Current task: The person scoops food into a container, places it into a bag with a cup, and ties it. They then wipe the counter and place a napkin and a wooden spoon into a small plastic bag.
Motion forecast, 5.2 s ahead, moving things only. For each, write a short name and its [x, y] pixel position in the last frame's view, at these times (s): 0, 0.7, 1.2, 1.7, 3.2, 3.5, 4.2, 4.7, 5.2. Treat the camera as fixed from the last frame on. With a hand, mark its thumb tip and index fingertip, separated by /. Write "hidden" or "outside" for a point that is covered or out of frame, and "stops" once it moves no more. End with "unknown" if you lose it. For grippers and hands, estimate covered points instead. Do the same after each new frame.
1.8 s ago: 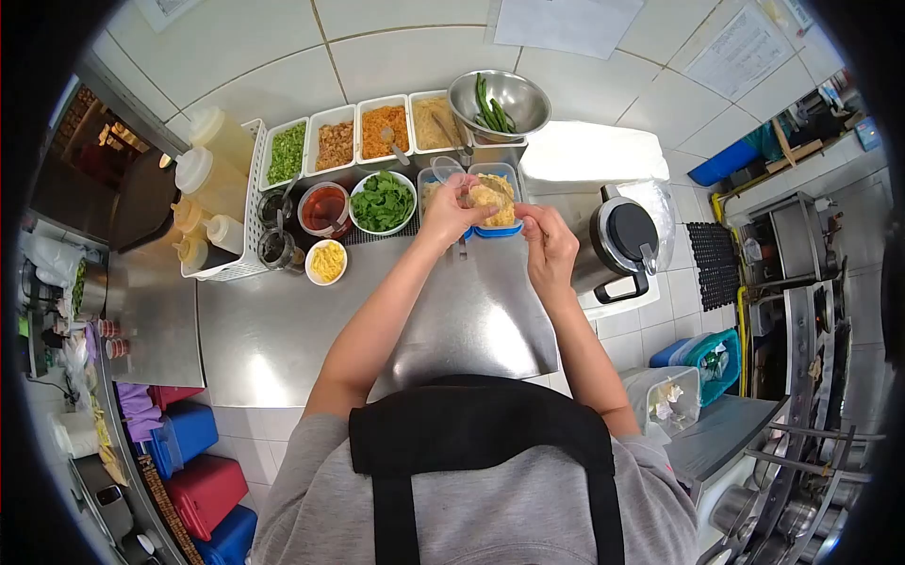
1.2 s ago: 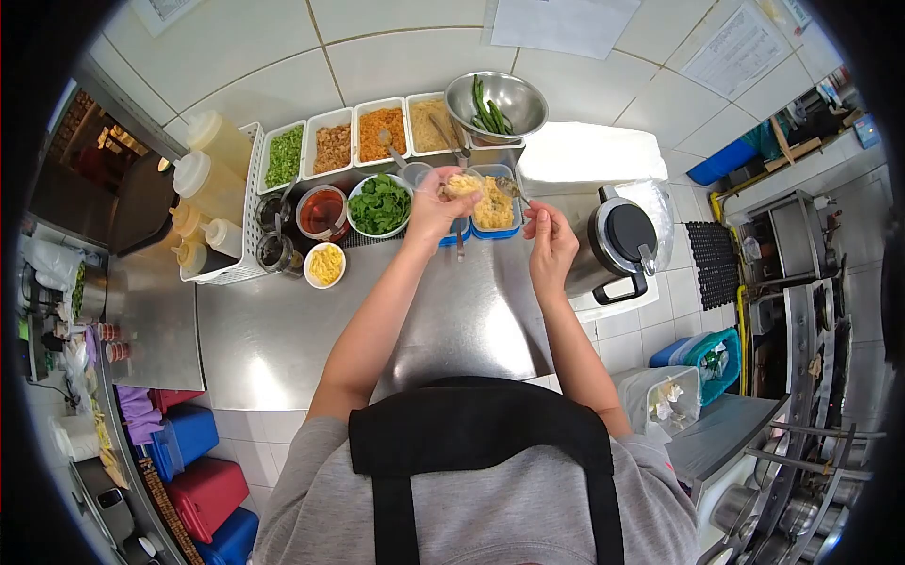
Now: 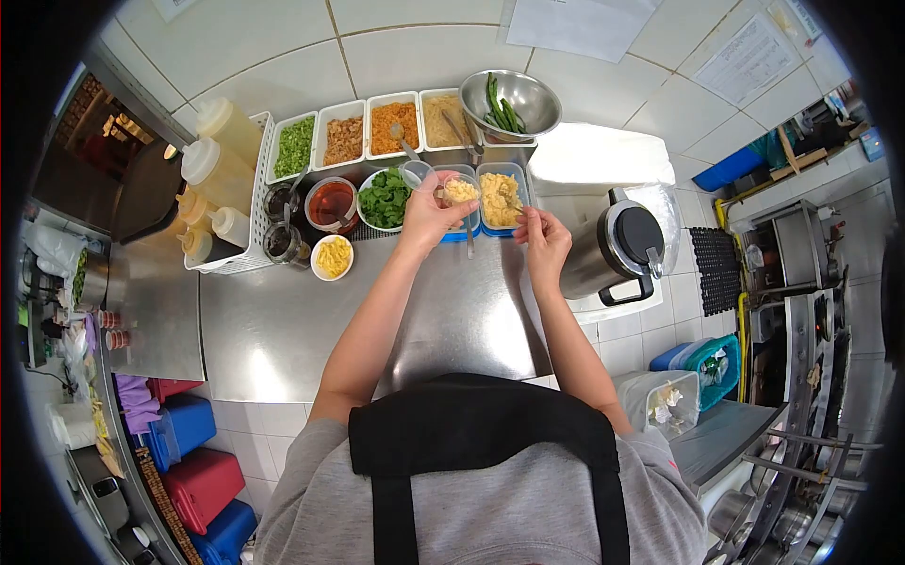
small clear lidded cup of yellow food: [458, 194] [492, 190] [493, 188] [491, 192] [471, 191] [487, 191] [474, 192] [447, 219] [413, 251]
metal spoon: [515, 209] [524, 200] [533, 191] [509, 207] [522, 197] [517, 199] [532, 180] [506, 211] hidden
left hand: [478, 202]/[460, 177] [505, 206]/[491, 179] [503, 201]/[491, 177] [500, 203]/[483, 178] [482, 208]/[468, 178] [495, 208]/[482, 177] [486, 211]/[469, 178] [466, 236]/[437, 207] [434, 262]/[399, 242]
right hand: [533, 209]/[524, 211] [551, 209]/[540, 203] [548, 217]/[540, 207] [524, 228]/[516, 214] [562, 203]/[546, 202] [551, 208]/[535, 204] [571, 209]/[552, 199] [500, 240]/[506, 210] [417, 289]/[438, 231]

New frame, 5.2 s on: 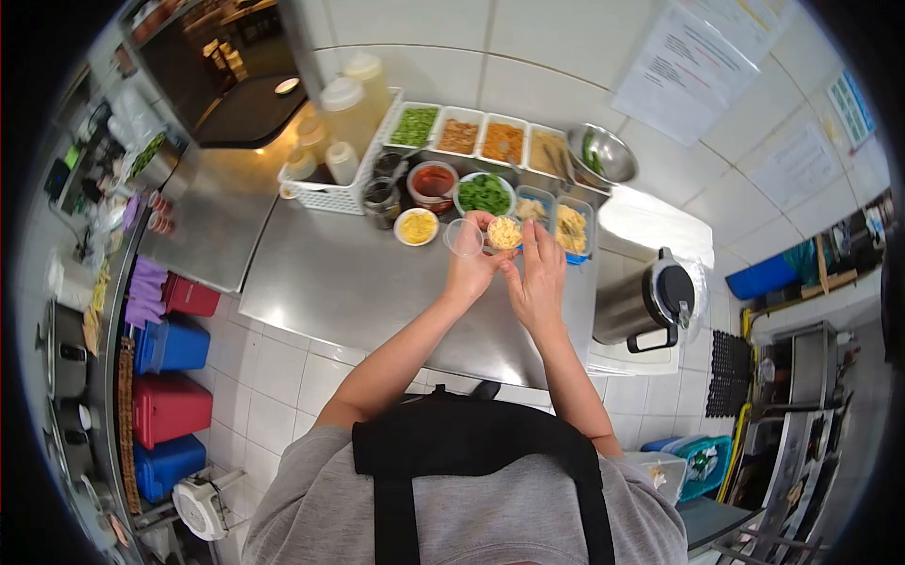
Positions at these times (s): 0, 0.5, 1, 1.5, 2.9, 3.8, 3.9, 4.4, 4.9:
small clear lidded cup of yellow food: [503, 234] [242, 316] [161, 400] [132, 343] [103, 316] [101, 246] [98, 246] [97, 248] [102, 253]
left hand: [517, 250]/[495, 223] [255, 330]/[252, 296] [166, 405]/[156, 393] [134, 351]/[135, 335] [95, 317]/[104, 317] [96, 243]/[102, 242] [94, 242]/[102, 242] [94, 242]/[101, 248] [99, 246]/[104, 253]
right hand: [503, 260]/[532, 222] [241, 260]/[241, 250] [147, 352]/[147, 354] [113, 333]/[113, 340] [101, 315]/[103, 311] [100, 242]/[104, 240] [97, 241]/[100, 238] [96, 242]/[100, 240] [99, 258]/[102, 250]

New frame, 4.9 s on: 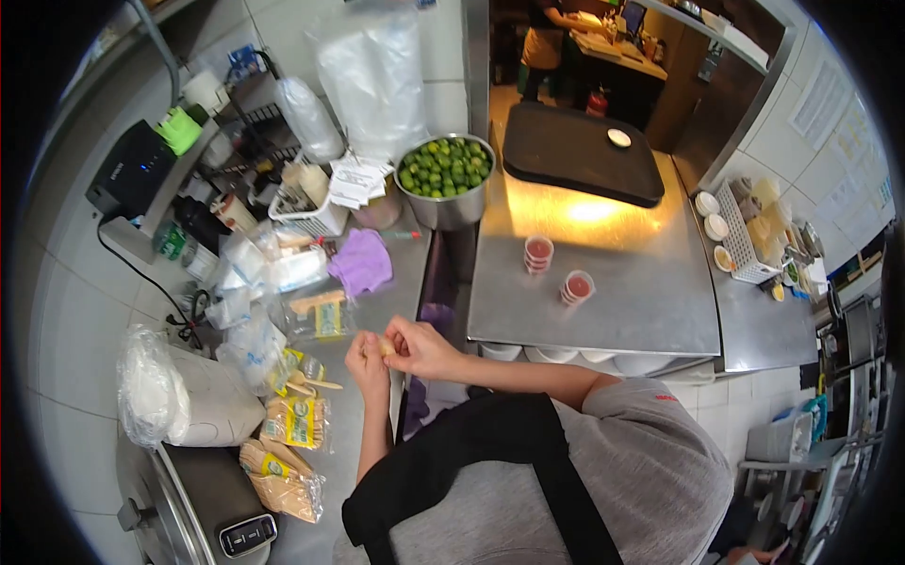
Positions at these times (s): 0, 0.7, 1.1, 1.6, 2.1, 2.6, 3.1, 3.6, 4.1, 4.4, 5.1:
small clear lidded cup of yellow food: [386, 346] [580, 276] stops
clear plastic bag: hidden hidden hidden [361, 68] [354, 52] [337, 71] [233, 342] [300, 352] [487, 371] [501, 359] [511, 350]
left hand: [370, 330]/[378, 344] [429, 317]/[433, 318] [379, 347]/[385, 349] [336, 450]/[349, 448] [316, 400]/[325, 399] [328, 420]/[336, 419] [276, 373]/[263, 370] [343, 387]/[337, 369] [441, 417]/[457, 394] [488, 387]/[492, 344] [489, 348]/[489, 329]
right hand: [387, 359]/[392, 341] [588, 275]/[598, 268] [433, 158]/[436, 145] [295, 90]/[301, 87] [279, 34]/[282, 33] [285, 40]/[289, 41] [314, 366]/[308, 368] [312, 245]/[319, 253] [491, 354]/[480, 351] [532, 337]/[520, 327] [581, 263]/[573, 264]

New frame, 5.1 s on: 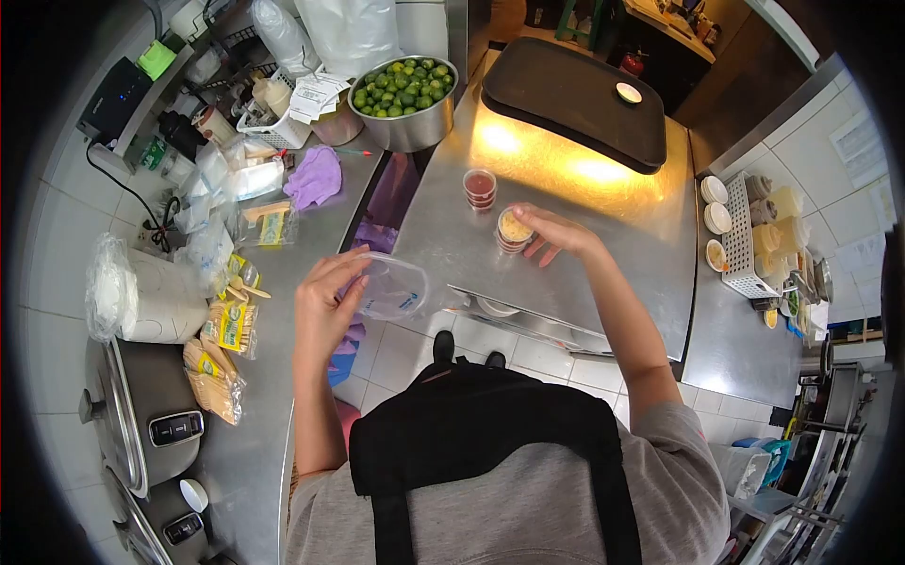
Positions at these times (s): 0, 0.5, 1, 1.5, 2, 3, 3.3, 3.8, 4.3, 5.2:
small clear lidded cup of yellow food: [515, 226] [505, 233] [732, 296] [654, 265] hidden hidden [603, 241] stops
stack of red sauce cups: [509, 242] [498, 247] [664, 241] [625, 231] [618, 235] [597, 247] [538, 228] stops
stack of red sauce cups: [479, 189] [479, 189] [479, 189] [479, 189] [479, 189] [479, 189] [479, 189] [474, 192] [558, 130] [538, 219]
clear plastic bag: [389, 287] [370, 255] [594, 218] [605, 186] [583, 190] [600, 239] [598, 246] [605, 249] [593, 233] [550, 227]
left hand: [365, 280]/[367, 259] [327, 256]/[332, 227] [566, 171]/[614, 153] [627, 255]/[659, 234] [605, 252]/[635, 236] [592, 196]/[626, 185] [560, 254]/[598, 230] [555, 281]/[573, 265] [563, 232]/[586, 193] [549, 184]/[569, 155]
right hand: [516, 207]/[520, 209] [504, 229]/[492, 227] [749, 303]/[694, 211] [661, 267]/[644, 232] [604, 225]/[598, 211] [621, 219]/[609, 215] [522, 139]/[530, 141] [460, 191]/[464, 190] [580, 125]/[555, 115] [543, 202]/[537, 193]

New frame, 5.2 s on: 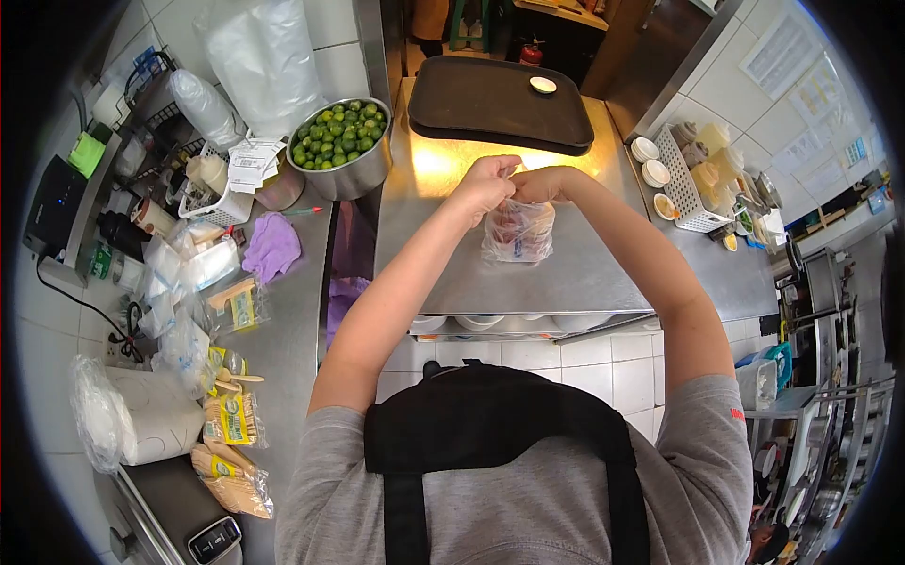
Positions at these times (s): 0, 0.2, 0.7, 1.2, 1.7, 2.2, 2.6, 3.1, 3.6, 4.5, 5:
small clear lidded cup of yellow food: [572, 227] [572, 227] [572, 227] [572, 227] [572, 227] [572, 227] [572, 227] [536, 225] stops
stack of red sauce cups: [536, 234] [536, 234] [536, 234] [536, 234] [536, 234] [536, 234] [536, 234] [547, 249] [536, 250] stops
stack of red sauce cups: [503, 226] [504, 238] [506, 241] [508, 244] [510, 247] [510, 247] [510, 247] [510, 247] [510, 247] [514, 237] [515, 237]
clear plastic bag: [518, 230] [519, 236] [537, 241] [532, 236] [527, 246] [529, 244] [525, 223] [525, 226] [529, 226] [529, 214] [534, 217]
left hand: [510, 191]/[518, 159] [520, 196]/[533, 161] [541, 203]/[562, 165] [537, 201]/[556, 168] [532, 210]/[552, 176] [510, 208]/[528, 174] [479, 238]/[462, 175] [524, 237]/[517, 210] [521, 212]/[519, 218] [527, 255]/[526, 219] [530, 251]/[521, 229]
right hand: [504, 209]/[494, 203] [507, 217]/[496, 213] [561, 233]/[557, 230] [530, 218]/[527, 215] [513, 221]/[507, 211] [549, 230]/[559, 227] [590, 238]/[597, 211] [544, 210]/[544, 196] [547, 213]/[552, 194] [524, 245]/[533, 206] [535, 246]/[539, 214]

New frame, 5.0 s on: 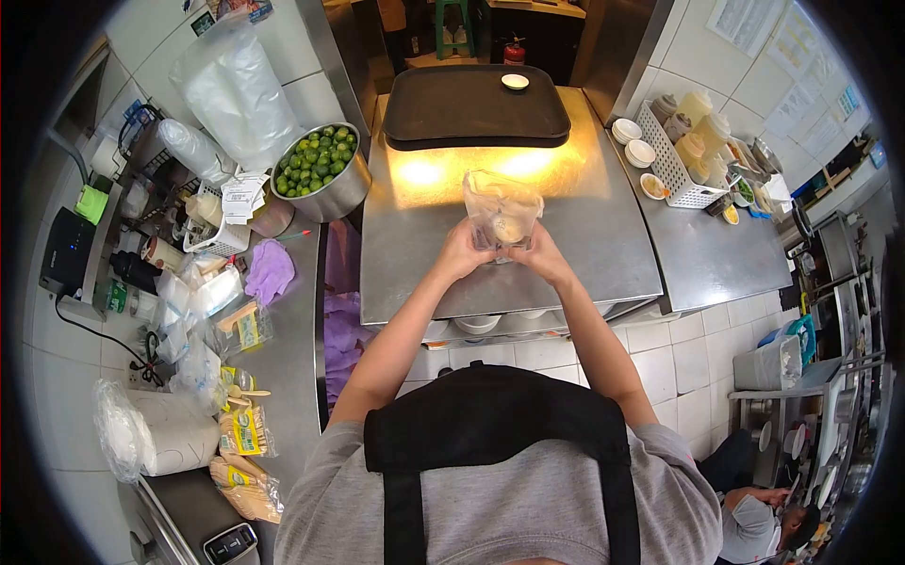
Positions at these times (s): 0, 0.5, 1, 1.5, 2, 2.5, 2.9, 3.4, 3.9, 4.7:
small clear lidded cup of yellow food: [508, 229] [492, 232] hidden hidden hidden hidden hidden [410, 112] hidden hidden
stack of red sauce cups: [506, 244] [490, 251] hidden hidden hidden hidden hidden [436, 145] hidden hidden
stack of red sauce cups: [484, 237] [516, 238] hidden hidden hidden hidden hidden hidden hidden hidden
clear plastic bag: [501, 215] [503, 223] [504, 235] [499, 228] [502, 236] [494, 234] [409, 153] [427, 123] [461, 185] [472, 245]
left hand: [503, 249]/[493, 229] [505, 253]/[500, 206] [515, 220]/[515, 210] [514, 201]/[518, 190] [516, 215]/[524, 202] [502, 214]/[500, 199] [415, 116]/[403, 118] [402, 82]/[389, 94] [458, 148]/[458, 140] [490, 256]/[482, 222]
right hand: [504, 243]/[506, 211] [513, 226]/[511, 204] [487, 201]/[486, 192] [489, 250]/[514, 199] [505, 219]/[527, 181] [511, 198]/[510, 194] [493, 226]/[503, 187] [435, 171]/[469, 117] [464, 186]/[452, 138] [470, 224]/[468, 225]

